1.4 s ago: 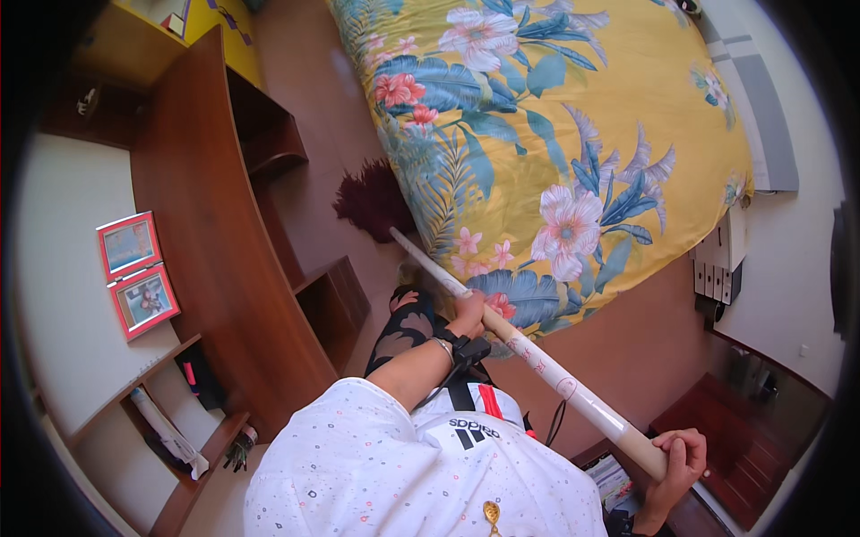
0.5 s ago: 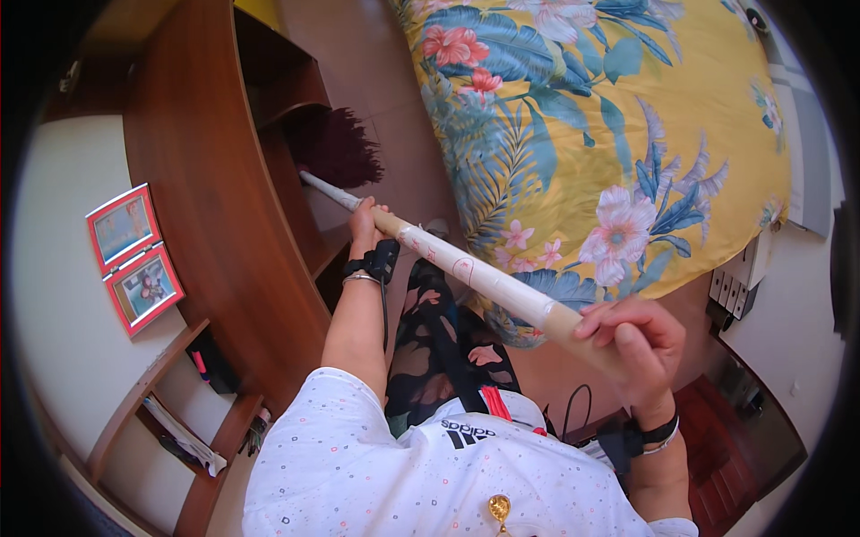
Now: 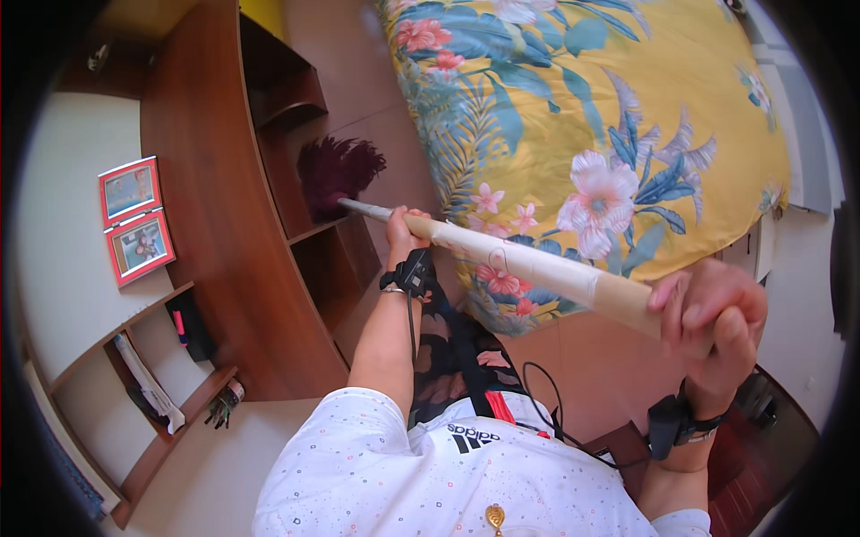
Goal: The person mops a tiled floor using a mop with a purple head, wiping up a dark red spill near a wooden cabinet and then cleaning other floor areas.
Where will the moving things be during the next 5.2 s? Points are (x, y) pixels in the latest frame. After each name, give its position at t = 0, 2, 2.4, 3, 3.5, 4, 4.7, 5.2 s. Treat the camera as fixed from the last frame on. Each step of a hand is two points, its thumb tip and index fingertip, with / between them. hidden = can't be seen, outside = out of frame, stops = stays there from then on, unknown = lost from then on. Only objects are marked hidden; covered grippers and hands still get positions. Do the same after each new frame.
mop with purple head: (427, 228) (498, 410) (524, 445) (496, 416) (481, 444) (415, 431) (489, 463) (545, 458)
left hand: (402, 206)/(405, 209) (494, 361)/(492, 360) (517, 404)/(509, 400) (494, 369)/(488, 357) (481, 401)/(476, 393) (411, 384)/(407, 378) (473, 416)/(469, 415) (534, 410)/(529, 405)
right hand: (736, 317)/(699, 329) outside/(553, 524) outside (561, 536)/(566, 522) outside/(575, 533) (518, 518)/(516, 510) (578, 528)/(575, 519) outside/(597, 528)

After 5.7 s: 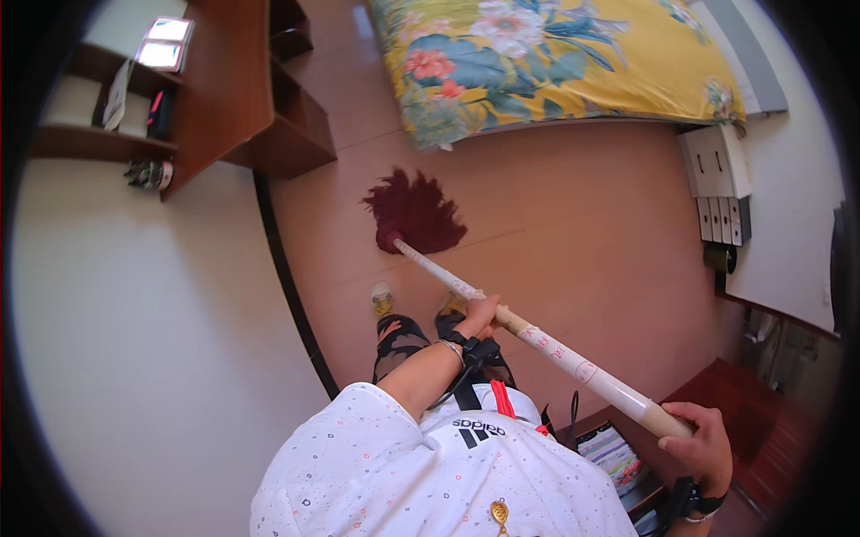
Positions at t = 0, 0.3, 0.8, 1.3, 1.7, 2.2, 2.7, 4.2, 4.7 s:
mop with purple head: (509, 320) (422, 323) (327, 258) (333, 289) (320, 366) (330, 377) (402, 332) (424, 434) (476, 424)
left hand: (498, 296)/(491, 296) (422, 301)/(417, 299) (341, 239)/(340, 242) (347, 270)/(351, 272) (343, 347)/(347, 347) (354, 361)/(358, 364) (397, 308)/(397, 312) (420, 393)/(421, 394) (452, 400)/(455, 400)
right hand: (665, 444)/(669, 413) (568, 435)/(571, 406) (449, 368)/(439, 329) (461, 274)/(422, 232) (310, 324)/(295, 314) (337, 360)/(313, 347) (581, 369)/(553, 340) (487, 484)/(459, 478) (554, 436)/(537, 438)

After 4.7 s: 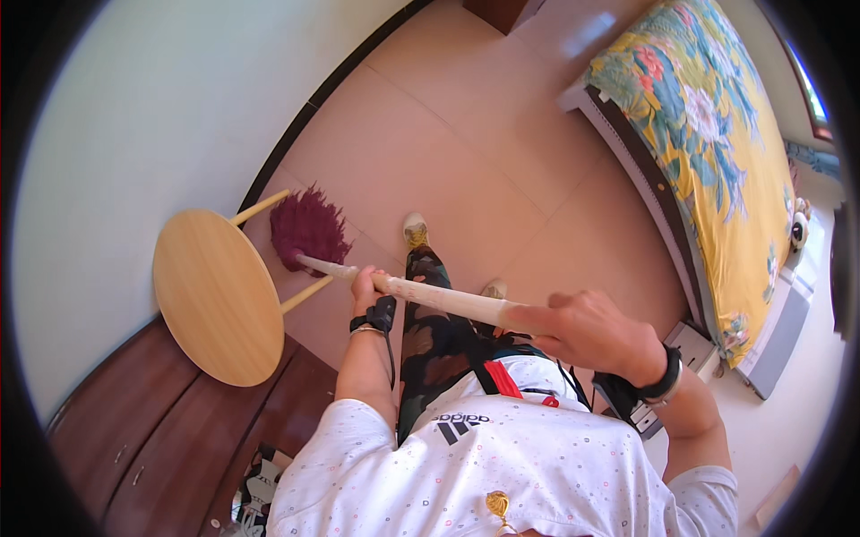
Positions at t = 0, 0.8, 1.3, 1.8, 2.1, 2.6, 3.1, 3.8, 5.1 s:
mop with purple head: (396, 286) (592, 315) (501, 270) (376, 238) (383, 251) (444, 279) (565, 338) (524, 345) (533, 394)
left hand: (370, 264)/(371, 268) (572, 277)/(569, 277) (470, 249)/(469, 253) (336, 236)/(337, 239) (342, 251)/(346, 255) (397, 261)/(399, 268) (539, 296)/(538, 300) (506, 306)/(504, 305) (519, 360)/(517, 359)
right hand: (541, 343)/(520, 326) (688, 448)/(697, 430) (662, 344)/(666, 322) (506, 247)/(497, 230) (509, 250)/(499, 236) (610, 340)/(607, 322) (652, 448)/(653, 445) (645, 432)/(642, 432) (613, 482)/(619, 466)

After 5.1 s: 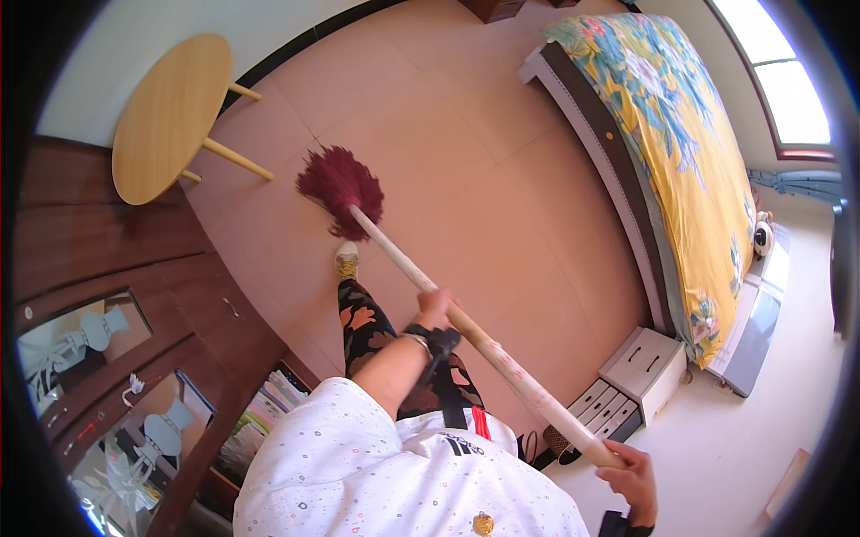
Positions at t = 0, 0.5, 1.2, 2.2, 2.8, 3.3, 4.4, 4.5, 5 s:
mop with purple head: (464, 324) (506, 352) (310, 268) (271, 243) (396, 355) (384, 359) (291, 288) (316, 312) (405, 371)
left hand: (450, 295)/(448, 294) (495, 320)/(491, 319) (314, 244)/(311, 248) (270, 218)/(262, 223) (386, 327)/(381, 324) (375, 328)/(373, 329) (296, 269)/(297, 271) (316, 286)/(317, 287) (398, 343)/(395, 343)
right hand: (600, 472)/(605, 447) (656, 481)/(657, 460) (442, 360)/(440, 335) (339, 323)/(339, 285) (539, 459)/(532, 427) (509, 463)/(504, 435) (443, 373)/(415, 329) (488, 379)/(452, 338) (566, 353)/(512, 336)

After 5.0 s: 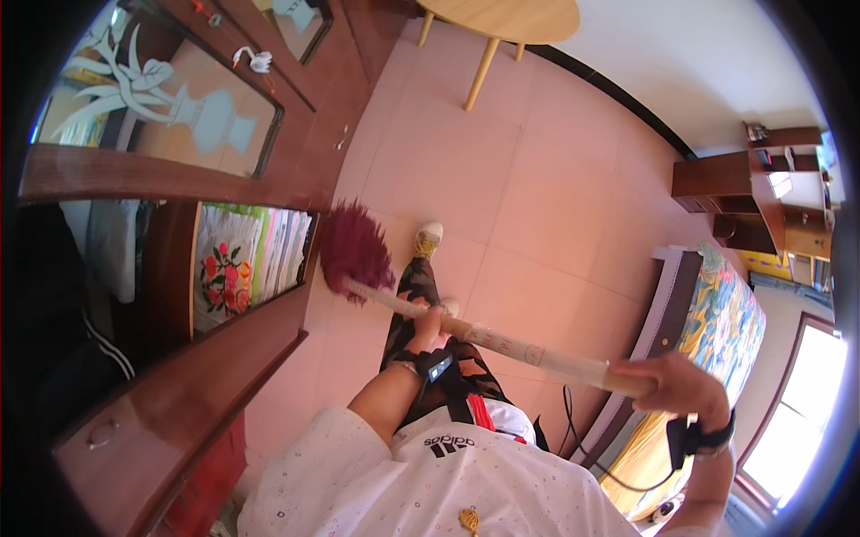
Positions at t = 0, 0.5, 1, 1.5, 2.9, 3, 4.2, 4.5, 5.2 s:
mop with purple head: (462, 329) (448, 297) (486, 242) (491, 171) (572, 418) (572, 417) (414, 402) (424, 424) (451, 469)
left hand: (441, 307)/(436, 304) (428, 292)/(427, 287) (463, 235)/(456, 235) (484, 154)/(478, 157) (566, 382)/(563, 380) (566, 381)/(563, 379) (391, 369)/(392, 369) (408, 398)/(407, 391) (449, 417)/(444, 415)
right hand: (643, 402)/(621, 368) (637, 310)/(617, 282) (641, 357)/(642, 328) (542, 268)/(548, 241) outside/(601, 536) outside/(603, 535) (534, 463)/(510, 442) (538, 505)/(529, 485) outside

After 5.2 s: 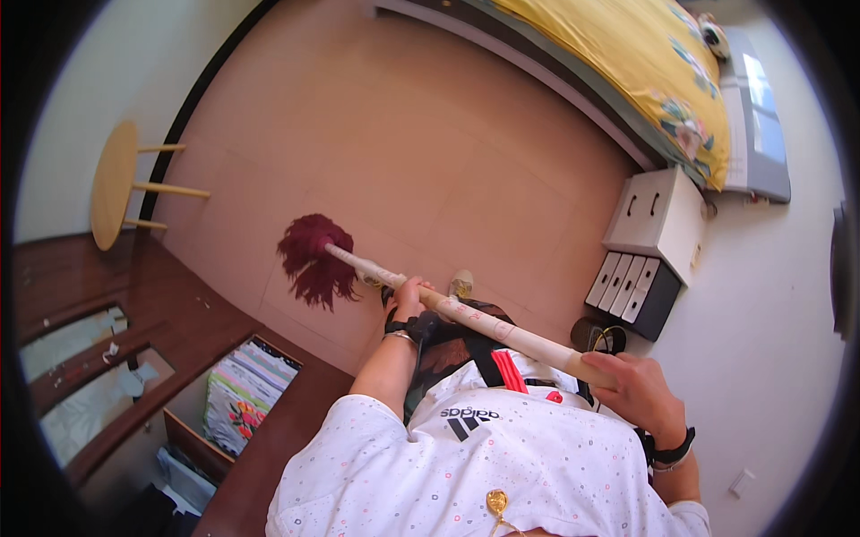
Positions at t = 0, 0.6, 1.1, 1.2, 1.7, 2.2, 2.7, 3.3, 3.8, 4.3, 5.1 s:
mop with purple head: (438, 302) (565, 295) (467, 283) (435, 289) (349, 350) (412, 385) (491, 404) (575, 442) (540, 403) (424, 381) (487, 421)
left hand: (421, 276)/(419, 280) (548, 270)/(537, 264) (456, 256)/(453, 258) (427, 264)/(425, 266) (349, 326)/(349, 329) (395, 350)/(399, 349) (468, 357)/(466, 356) (564, 413)/(560, 410) (527, 367)/(522, 365) (405, 340)/(403, 341) (454, 380)/(452, 378)
right hand: (601, 391)/(594, 361) (681, 436)/(689, 405) (634, 397)/(628, 357) (608, 393)/(596, 352) (482, 409)/(443, 382) (550, 462)/(536, 440) (562, 523)/(573, 505) outside (610, 526)/(623, 503) (544, 471)/(533, 451) (593, 481)/(593, 468)

